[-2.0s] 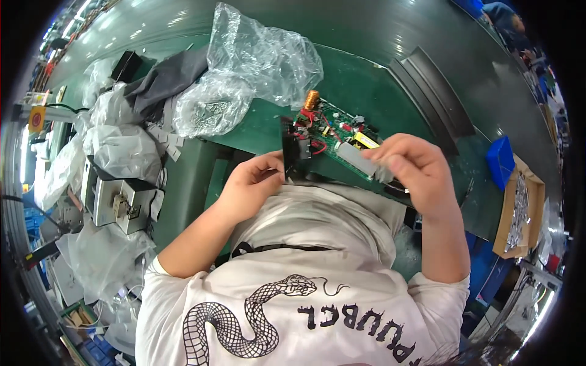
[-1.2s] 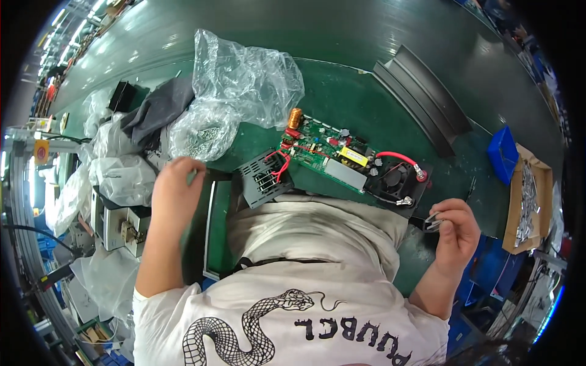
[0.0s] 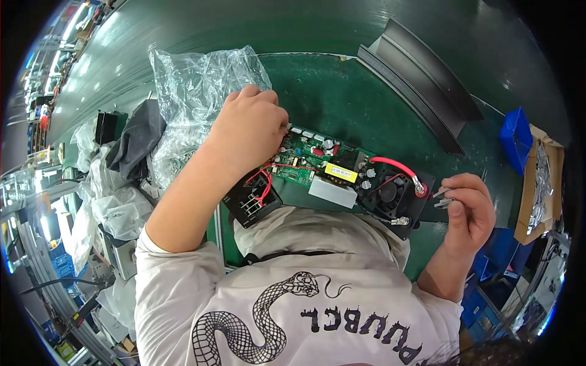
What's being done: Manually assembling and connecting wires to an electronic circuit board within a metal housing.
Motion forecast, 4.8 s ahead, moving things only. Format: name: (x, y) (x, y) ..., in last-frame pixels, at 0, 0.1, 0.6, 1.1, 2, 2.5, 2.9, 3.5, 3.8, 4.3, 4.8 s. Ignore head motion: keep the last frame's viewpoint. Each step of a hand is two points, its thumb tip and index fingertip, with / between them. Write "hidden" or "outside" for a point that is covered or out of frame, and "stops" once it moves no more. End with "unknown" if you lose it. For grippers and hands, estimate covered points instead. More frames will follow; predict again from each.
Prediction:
small gray insulating pads: (442, 198) (442, 199) (447, 209) (434, 216) (426, 215) (420, 214) (414, 224) (395, 232) (353, 238) (358, 248) (374, 248)
left hand: (278, 128)/(279, 128) (278, 127)/(280, 126) (274, 127)/(277, 125) (289, 130)/(286, 119) (285, 124)/(284, 116) (280, 129)/(277, 120) (278, 122)/(279, 118) (303, 125)/(310, 120) (351, 228)/(354, 221) (314, 207)/(325, 188) (290, 122)/(292, 118)
right hand: (448, 203)/(447, 192) (448, 206)/(447, 194) (452, 212)/(452, 204) (444, 217)/(442, 216) (432, 214)/(431, 213) (425, 214)/(425, 212) (420, 225)/(420, 222) (401, 232)/(393, 226) (360, 245)/(358, 237) (356, 256)/(353, 251) (380, 251)/(380, 243)

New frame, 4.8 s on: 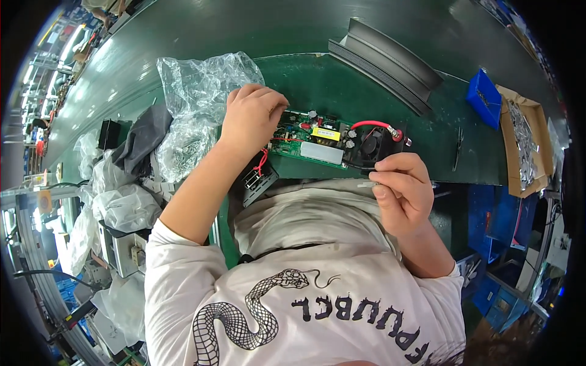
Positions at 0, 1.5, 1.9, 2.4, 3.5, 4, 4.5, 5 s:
small gray insulating pads: (367, 184) (352, 176) (342, 176) (330, 188) (348, 182) (364, 170) (364, 170) (365, 165)
left hand: (280, 106)/(282, 103) (340, 175)/(348, 165) (332, 178)/(339, 168) (319, 190)/(323, 183) (288, 116)/(295, 110) (296, 115)/(296, 113) (300, 116)/(299, 115) (307, 114)/(302, 112)
right hand: (373, 186)/(371, 177) (359, 181)/(355, 166) (354, 181)/(350, 167) (344, 189)/(338, 181) (362, 185)/(352, 179) (376, 173)/(371, 168) (373, 174)/(371, 170) (372, 169)/(372, 167)

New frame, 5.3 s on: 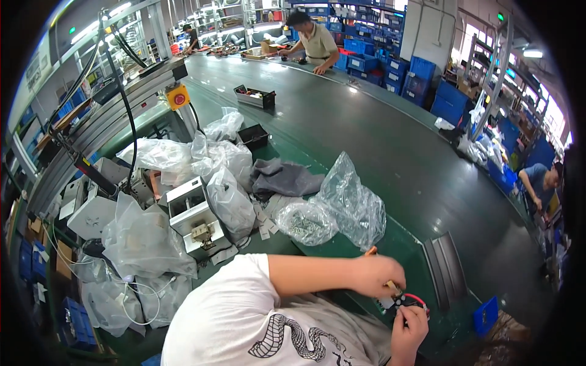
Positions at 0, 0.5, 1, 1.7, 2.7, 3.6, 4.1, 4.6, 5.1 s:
small gray insulating pads: (399, 308) (382, 293) (386, 273) (385, 295) hidden hidden hidden hidden hidden
open metal housing with assembled electronics: (255, 97) (255, 97) (255, 97) (255, 97) (255, 97) (255, 97) (255, 97) (255, 97) (303, 117)
left hand: (394, 291)/(398, 287) (373, 296)/(376, 293) (379, 275)/(382, 271) (377, 295)/(383, 292) (376, 271)/(377, 269) (391, 222)/(393, 219) (289, 135)/(291, 134) (278, 128)/(274, 128) (276, 113)/(280, 122)
right hand: (399, 313)/(402, 310) (380, 297)/(383, 294) (385, 275)/(388, 270) (381, 299)/(385, 298) (428, 321)/(427, 321) (431, 319)/(430, 320) (427, 322)/(427, 322) (435, 322)/(434, 324) (433, 324)/(430, 327)

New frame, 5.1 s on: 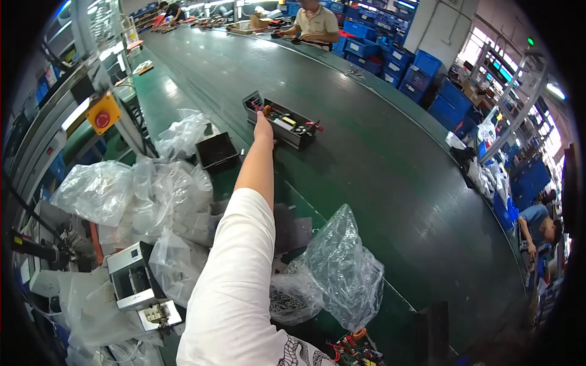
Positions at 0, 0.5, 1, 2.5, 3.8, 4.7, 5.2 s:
green circuit board with wired end panels and fan: (360, 353) (360, 353) (360, 353) (360, 353) outside stops
left hand: (246, 109)/(251, 119) (364, 127)/(361, 140) (331, 141)/(333, 147) (299, 339)/(298, 328) (270, 363)/(270, 357) (253, 359)/(253, 351) (236, 361)/(234, 354)

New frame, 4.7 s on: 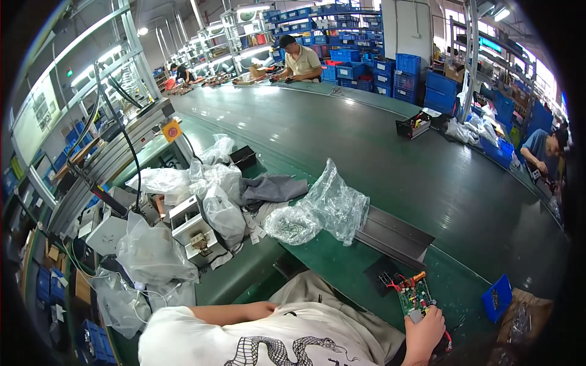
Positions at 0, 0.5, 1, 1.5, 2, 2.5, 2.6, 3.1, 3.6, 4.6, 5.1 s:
black smartphone: hidden hidden hidden hidden hidden hidden hidden hidden hidden (258, 302) (287, 299)
left hand: (280, 318)/(282, 316) (266, 326)/(267, 326) (255, 327)/(255, 324) (274, 305)/(277, 303) (282, 310)/(287, 302) (263, 316)/(262, 312) (261, 316)/(259, 314) (264, 315)/(263, 309) (268, 325)/(253, 301) (263, 299)/(265, 301) (282, 313)/(280, 317)
right hand: (409, 320)/(430, 310) (407, 321)/(428, 311) (409, 320)/(429, 310) (410, 319)/(430, 309) (408, 321)/(429, 311) (419, 316)/(434, 307) (420, 316)/(436, 306) (407, 323)/(427, 311) stops

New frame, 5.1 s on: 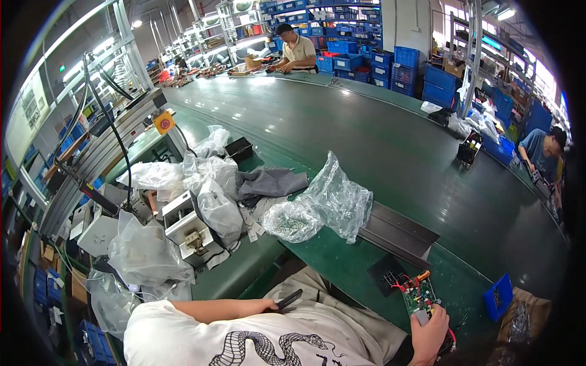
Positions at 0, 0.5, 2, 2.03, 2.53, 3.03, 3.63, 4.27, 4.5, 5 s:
green circuit board with wired end panels and fan: (420, 298) (420, 299) (420, 300) (420, 299) (419, 298) (420, 297) (419, 298) (418, 311) (419, 308) (431, 324)
dark gray metal housing channel: (398, 233) (398, 233) (398, 233) (398, 233) (398, 233) (398, 233) (398, 233) (406, 235) (404, 234) (402, 251)
black smartphone: (288, 299) (291, 301) (303, 303) (302, 302) (293, 257) (263, 191) (257, 203) stops
left hand: (284, 313)/(281, 316) (290, 312)/(291, 313) (288, 314)/(292, 304) (288, 314)/(292, 304) (275, 273)/(284, 250) (261, 211)/(255, 190) (308, 224)/(312, 204) (391, 249)/(396, 233) (386, 259)/(390, 244) (381, 270)/(382, 261)
right hand: (414, 320)/(434, 308) (415, 321)/(434, 309) (413, 321)/(433, 309) (413, 321)/(433, 309) (427, 312)/(440, 305) (413, 319)/(434, 307) (423, 314)/(443, 309) (425, 325)/(439, 326) (413, 325)/(434, 324) (439, 335)/(456, 330)

